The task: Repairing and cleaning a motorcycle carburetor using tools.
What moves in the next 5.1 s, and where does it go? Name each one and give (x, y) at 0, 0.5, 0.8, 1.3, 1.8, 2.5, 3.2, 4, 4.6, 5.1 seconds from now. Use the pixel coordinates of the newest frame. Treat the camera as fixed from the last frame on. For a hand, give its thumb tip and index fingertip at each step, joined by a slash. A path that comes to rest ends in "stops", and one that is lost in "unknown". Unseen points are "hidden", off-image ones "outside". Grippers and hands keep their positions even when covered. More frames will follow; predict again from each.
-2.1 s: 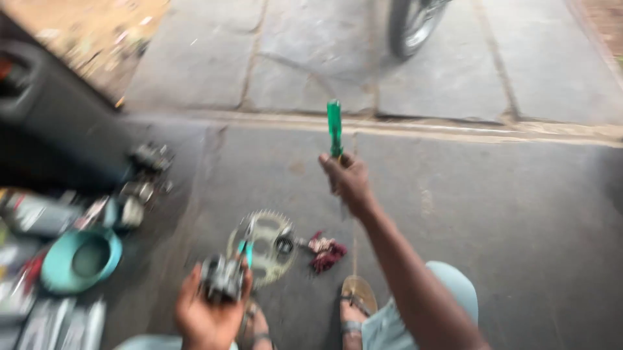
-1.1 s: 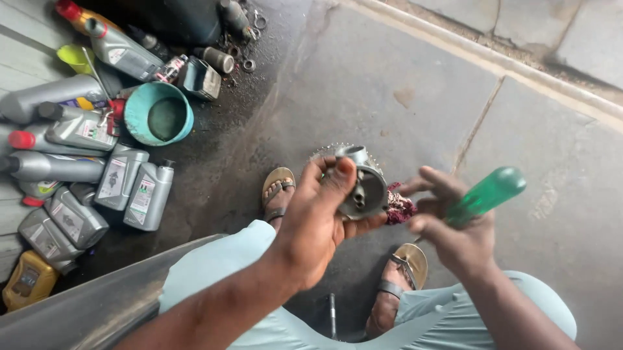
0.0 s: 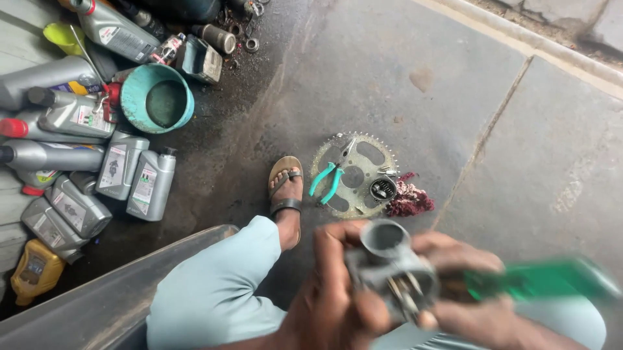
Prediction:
grey metal carburetor body: (392, 272) (393, 264) (369, 245) (431, 330) (342, 229) (313, 214) (309, 218) (333, 230) (317, 228) (331, 234)
green-handled screwdriver: (487, 284) (478, 274) (440, 258) (437, 258) (434, 258) (511, 230) (495, 307) (518, 298) (525, 304) (481, 317)
left hand: (367, 276)/(360, 237) (376, 263)/(368, 232) (339, 242)/(349, 232) (419, 289)/(373, 245) (345, 214)/(334, 198) (289, 187)/(316, 182) (269, 178)/(320, 188) (319, 199)/(335, 203) (276, 189)/(333, 198) (303, 200)/(337, 200)
right hand: (429, 309)/(415, 258) (426, 313)/(406, 273) (397, 281)/(388, 240) (451, 329)/(434, 287) (391, 263)/(384, 240) (497, 237)/(499, 219) (452, 289)/(462, 275) (458, 304)/(468, 293) (493, 279)/(492, 262) (434, 294)/(441, 279)

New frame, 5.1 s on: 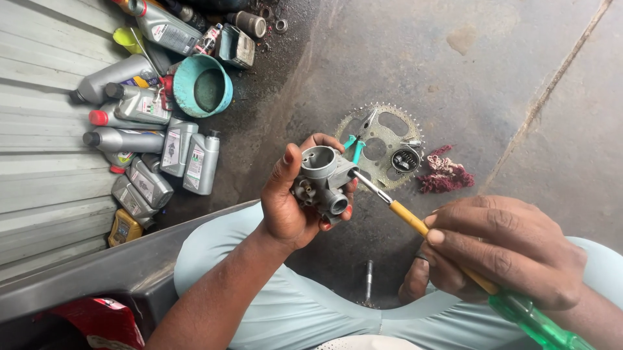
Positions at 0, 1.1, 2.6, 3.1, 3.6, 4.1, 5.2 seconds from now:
grey metal carburetor body: (323, 182) (357, 224) (356, 211) (420, 285) (387, 179) (396, 170) (395, 172)
green-handled screwdriver: (470, 272) (561, 170) (581, 179) (558, 266) (487, 161) (494, 147) (490, 151)
left hand: (285, 146)/(338, 152) (344, 221)/(372, 188) (344, 207)/(350, 178) (365, 215)/(360, 170) (396, 199)/(369, 154) (402, 204)/(389, 132) (386, 209)/(376, 146)
right hand: (422, 245)/(427, 229) (595, 187)/(546, 165) (554, 203)/(555, 202) (438, 268)/(432, 239) (436, 212)/(425, 178) (441, 177)/(429, 150) (431, 172)/(427, 151)

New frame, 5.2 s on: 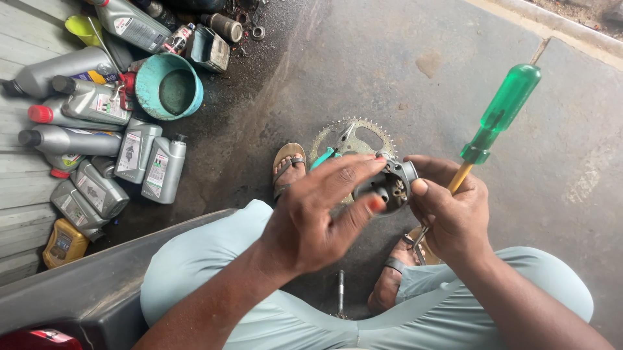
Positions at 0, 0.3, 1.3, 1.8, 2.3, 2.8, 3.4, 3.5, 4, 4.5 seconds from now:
grey metal carburetor body: (386, 186) (376, 195) (367, 164) (366, 171) (370, 172) (370, 168) (320, 148) (314, 147) (326, 163) (341, 165)
green-handled screwdriver: (467, 167) (455, 173) (483, 160) (440, 167) (444, 159) (444, 155) (525, 204) (507, 215) (469, 244) (424, 212)
left hand: (383, 223)/(378, 160) (369, 185)/(378, 165) (371, 197)/(355, 140) (346, 163)/(363, 148) (345, 156)/(373, 175) (341, 154)/(375, 175) (295, 136)/(338, 147) (282, 129)/(329, 145) (314, 148)/(332, 153) (335, 156)/(351, 157)
right hand: (416, 186)/(409, 165) (407, 190)/(405, 170) (428, 175)/(423, 151) (398, 189)/(393, 175) (406, 174)/(398, 173) (409, 170)/(400, 169) (553, 196)/(488, 178) (518, 213)/(469, 183) (399, 214)/(402, 205) (371, 197)/(361, 182)

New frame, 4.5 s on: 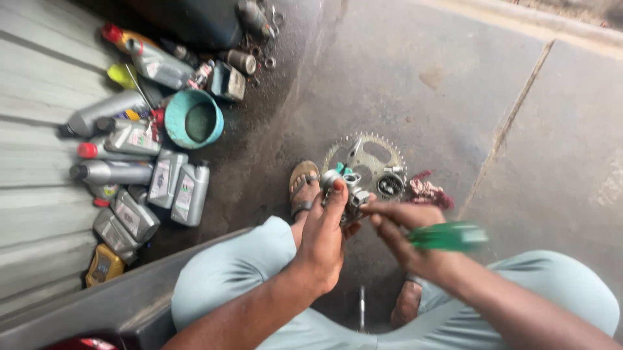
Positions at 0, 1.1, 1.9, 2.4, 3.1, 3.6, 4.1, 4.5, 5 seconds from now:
grey metal carburetor body: (346, 195) (338, 196) (341, 205) (365, 240) (364, 226) (360, 222) (359, 224) (360, 224) (366, 235)
green-handled screwdriver: (425, 237) (379, 216) (407, 227) (413, 210) (473, 226) (493, 215) (501, 203) (500, 214) (538, 247)
left hand: (339, 188)/(356, 189) (341, 193)/(348, 186) (329, 189)/(349, 189) (365, 206)/(374, 215) (366, 197)/(378, 201) (361, 198)/(374, 195) (361, 201)/(370, 197) (364, 202)/(373, 199) (371, 215)/(381, 207)
right hand: (376, 224)/(365, 211) (366, 223)/(367, 217) (377, 230)/(383, 220) (395, 215)/(397, 209) (423, 215)/(413, 211) (469, 194)/(448, 179) (450, 202)/(444, 198) (432, 215)/(433, 206) (466, 226)/(467, 217)

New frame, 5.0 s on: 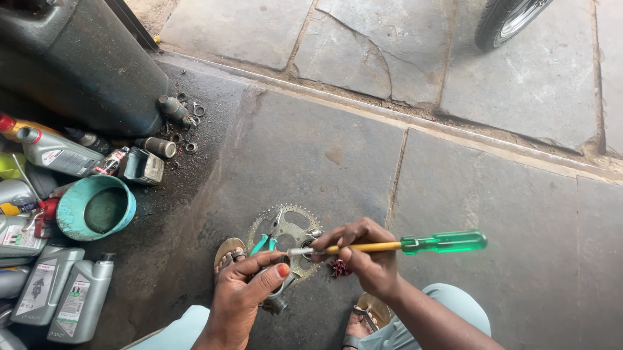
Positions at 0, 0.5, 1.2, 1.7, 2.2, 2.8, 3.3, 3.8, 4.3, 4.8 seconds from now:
grey metal carburetor body: (275, 289) (274, 287) (271, 290) (271, 281) (279, 296) (270, 284) (262, 278) (247, 262) (244, 259) (245, 255)
green-handled screwdriver: (391, 246) (390, 251) (383, 244) (392, 228) (318, 250) (327, 228) (332, 226) stops
left hand: (278, 266)/(285, 260) (281, 268)/(286, 262) (285, 270)/(287, 268) (274, 264)/(281, 253) (290, 272)/(299, 267) (271, 256)/(280, 260) (255, 248)/(269, 253) (240, 242)/(249, 240) (247, 245)/(245, 239) (252, 245)/(247, 238)
right hand: (347, 244)/(347, 240) (341, 253)/(341, 250) (335, 255)/(334, 253) (353, 240)/(348, 243) (297, 275)/(292, 265) (310, 245)/(301, 240) (313, 243)/(306, 237) (308, 248)/(301, 237) (308, 244)/(300, 236) (309, 243)/(302, 234)

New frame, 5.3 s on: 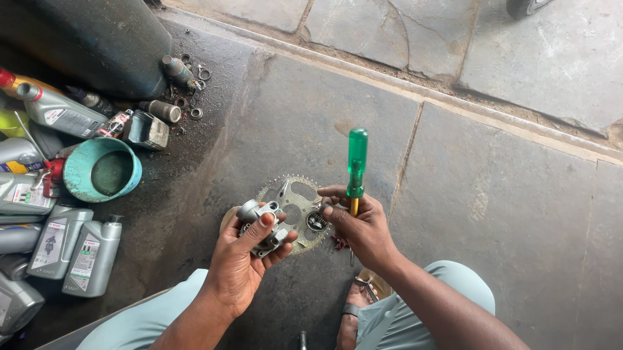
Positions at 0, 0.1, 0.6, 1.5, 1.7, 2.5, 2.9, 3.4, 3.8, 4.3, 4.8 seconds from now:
grey metal carburetor body: (262, 227) (260, 226) (261, 224) (262, 223) (261, 225) (265, 229) (266, 229) (265, 230) (265, 230) (267, 231) (271, 236)
green-handled screwdriver: (354, 198) (355, 198) (352, 202) (345, 208) (343, 208) (342, 205) (344, 205) (343, 209) (343, 209) (342, 212) (340, 214)
left hand: (267, 216)/(264, 210) (262, 212)/(264, 209) (277, 225)/(265, 210) (276, 223)/(265, 213) (275, 223)/(263, 214) (253, 207)/(270, 216) (250, 207)/(271, 216) (254, 210)/(270, 215) (253, 210)/(269, 214) (254, 212)/(270, 216) (259, 218)/(268, 211)
right hand: (324, 214)/(321, 200) (328, 211)/(323, 196) (324, 213)/(320, 203) (318, 220)/(312, 205) (316, 220)/(310, 209) (312, 223)/(311, 211) (314, 221)/(314, 215) (315, 219)/(310, 208) (315, 220)/(311, 213) (315, 221)/(308, 209) (311, 225)/(305, 215)

